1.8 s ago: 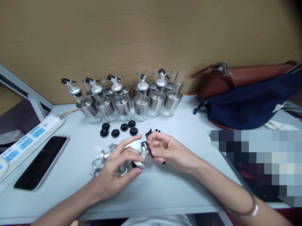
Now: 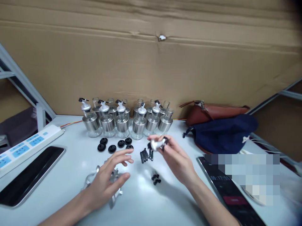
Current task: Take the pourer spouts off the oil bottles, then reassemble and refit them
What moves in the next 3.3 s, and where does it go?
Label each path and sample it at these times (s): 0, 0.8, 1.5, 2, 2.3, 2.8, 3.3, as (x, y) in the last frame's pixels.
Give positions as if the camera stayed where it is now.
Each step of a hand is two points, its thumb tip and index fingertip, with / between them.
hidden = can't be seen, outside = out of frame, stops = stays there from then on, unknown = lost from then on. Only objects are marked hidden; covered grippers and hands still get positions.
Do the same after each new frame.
white pourer spout with black lever: (157, 145) (170, 108) (170, 107) (169, 110) stops
left hand: (126, 173)/(132, 160) (129, 175)/(135, 167) (164, 139)/(167, 123) (163, 139)/(167, 126) (144, 123)/(136, 103) (136, 120)/(135, 99) (128, 123)/(127, 107)
right hand: (165, 145)/(160, 143) (173, 103)/(167, 105) (166, 111)/(165, 109) (166, 113)/(167, 106) (158, 121)/(170, 111) (161, 122)/(169, 111) (144, 136)/(138, 126)

